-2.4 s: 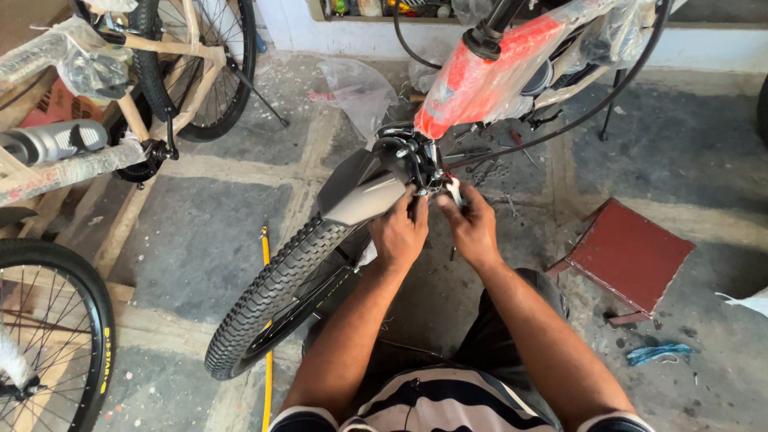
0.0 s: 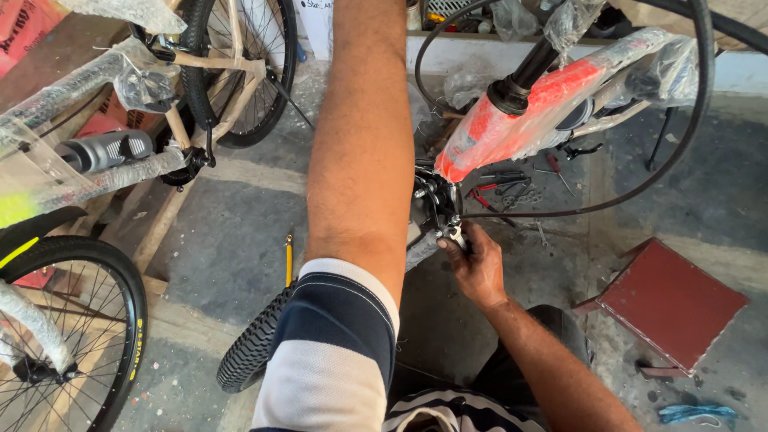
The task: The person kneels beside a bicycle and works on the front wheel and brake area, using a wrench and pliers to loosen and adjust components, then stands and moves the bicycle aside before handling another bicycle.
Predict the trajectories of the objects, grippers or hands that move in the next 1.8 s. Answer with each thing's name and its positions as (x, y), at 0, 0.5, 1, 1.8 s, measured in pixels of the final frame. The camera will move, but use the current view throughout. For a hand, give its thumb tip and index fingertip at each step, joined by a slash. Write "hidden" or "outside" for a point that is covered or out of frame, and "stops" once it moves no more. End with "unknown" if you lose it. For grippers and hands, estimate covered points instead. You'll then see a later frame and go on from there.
red-orange bicycle in plastic wrap: hidden (522, 114) (500, 124) (513, 116)
small open-ended wrench: (456, 236) (467, 270) hidden hidden
right hand: (440, 241)/(454, 224) (463, 273)/(468, 256) (460, 199)/(459, 181) (454, 195)/(446, 181)

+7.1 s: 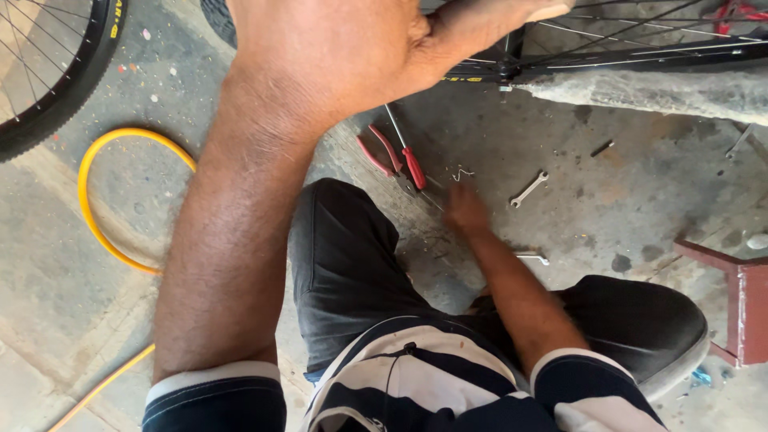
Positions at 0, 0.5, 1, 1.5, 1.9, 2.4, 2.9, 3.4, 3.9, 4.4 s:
red-orange bicycle in plastic wrap: hidden (626, 68) outside hidden hidden hidden hidden hidden hidden hidden
red-handled pliers: (384, 156) (386, 169) (550, 207) (561, 254) (553, 244) (583, 231) (617, 250) (610, 251) (614, 244) (654, 258)
slim combination wrench: hidden hidden (537, 191) (736, 209) (707, 196) (672, 277) outside outside outside outside
right hand: (442, 202)/(448, 182) (409, 199)/(409, 179) (550, 209)/(565, 205) (696, 219)/(666, 214) (686, 210)/(666, 182) (714, 196)/(677, 194) (702, 231)/(687, 217) (685, 235)/(660, 225) (685, 233)/(657, 218) (721, 235)/(699, 224)

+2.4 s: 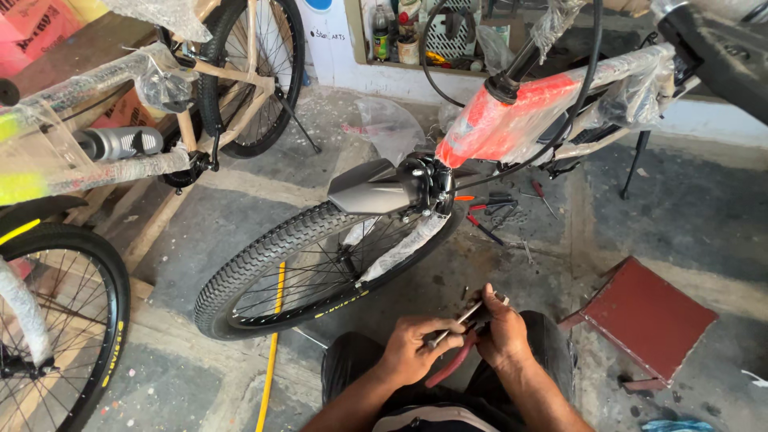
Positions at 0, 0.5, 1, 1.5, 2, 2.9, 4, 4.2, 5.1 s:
red-handled pliers: (461, 346) (504, 351) (510, 357) (507, 350) (522, 340) (564, 306) (581, 311) (555, 293) (448, 331)
slim combination wrench: (456, 324) (470, 224) (507, 236) (500, 234) (486, 230) (486, 239) (491, 237) (495, 242) (409, 318)
left hand: (460, 336)/(460, 323) (553, 301)/(539, 275) (536, 250)/(503, 237) (533, 253)/(504, 238) (535, 253)/(499, 239) (524, 233)/(490, 228) (529, 226)/(495, 223) (530, 223)/(497, 221) (333, 286)/(290, 271)
right hand: (492, 287)/(478, 295) (525, 309)/(510, 306) (530, 318)/(515, 321) (528, 317)/(509, 318) (533, 305)/(518, 306) (521, 269)/(546, 254) (560, 281)/(620, 273) (530, 262)/(571, 253) (445, 349)/(451, 327)

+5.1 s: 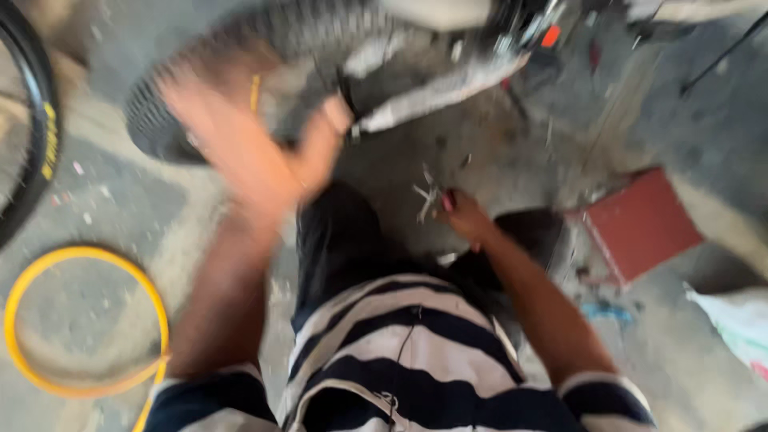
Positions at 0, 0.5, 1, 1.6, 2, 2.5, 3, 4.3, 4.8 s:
red-orange bicycle in plastic wrap: (504, 42) (446, 69) (400, 91) outside outside outside outside outside (454, 84)
red-handled pliers: (445, 200) (465, 212) (472, 217) stops
slim combination wrench: (426, 192) (447, 207) (464, 220) stops
offset ring spanner: (449, 258) (449, 258) (409, 258) (435, 145) (443, 134) (433, 125) (449, 100) (433, 150) (402, 208)
right hand: (432, 214)/(444, 193) (455, 229)/(478, 221) (414, 258)/(415, 256) (429, 150)/(425, 155) (444, 99)/(427, 97) (447, 79)/(426, 66) (449, 75)/(427, 63) (445, 98)/(427, 109) (394, 212)/(403, 207)

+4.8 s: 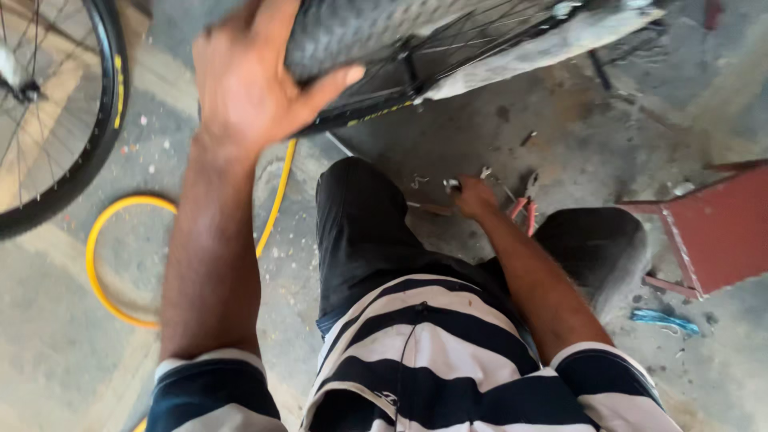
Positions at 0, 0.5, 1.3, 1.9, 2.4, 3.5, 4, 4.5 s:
red-orange bicycle in plastic wrap: (540, 42) (493, 53) (556, 46) (553, 46) (528, 27) outside outside outside
small open-ended wrench: (485, 174) (485, 174) (485, 174) (485, 174) (480, 190) (517, 188) stops
red-handled pliers: (526, 203) (526, 203) (526, 203) (525, 207) (541, 157) stops
offset ring spanner: (454, 185) (446, 203) hidden hidden hidden (540, 84) stops
red-handled screwdriver: (342, 146) (342, 146) (473, 184) hidden hidden (556, 63) stops
brown-handled screwdriver: (430, 208) (430, 208) (467, 247) (526, 165) (577, 95) (577, 95) (577, 95) hidden
left hand: (344, 77)/(296, 10) (311, 62)/(262, 55) (300, 75)/(265, 11) (319, 74)/(286, 56) (351, 15)/outside outside outside outside
right hand: (443, 186)/(453, 181) (412, 213)/(414, 208) (455, 225)/(459, 218) (501, 212)/(533, 205) (477, 201)/(488, 175) unknown

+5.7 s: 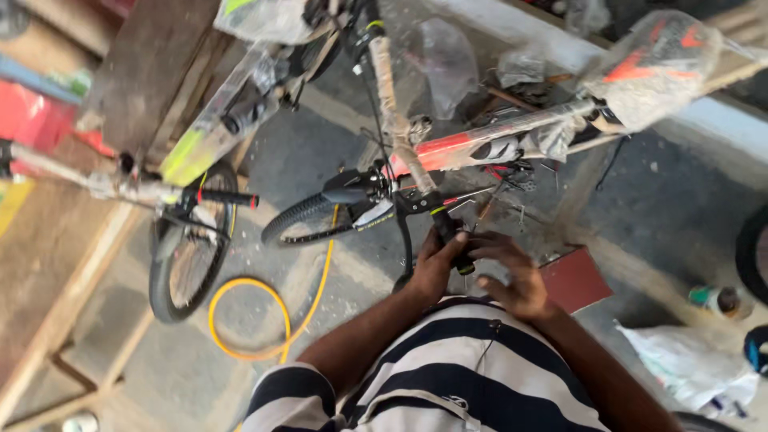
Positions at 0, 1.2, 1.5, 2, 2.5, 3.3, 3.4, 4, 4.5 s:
red-orange bicycle in plastic wrap: (462, 148) (466, 172) (470, 196) (430, 231) (366, 279) (301, 236) (295, 221) (268, 194) (253, 210)
left hand: (457, 235)/(460, 228) (446, 287)/(437, 310) (460, 322)/(452, 343) (434, 373)/(434, 396) (397, 427)/outside (372, 298)/(386, 305) (357, 283)/(370, 294) (306, 284)/(314, 303) (285, 298)/(293, 321)
right hand: (479, 277)/(475, 254) (679, 51)/(660, 70) (680, 79)/(662, 100) (649, 95)/(634, 117) (538, 115)/(556, 137) (367, 33)/(377, 52) (358, 24)/(367, 45) (326, 6)/(335, 31) (314, 9)/(327, 29)

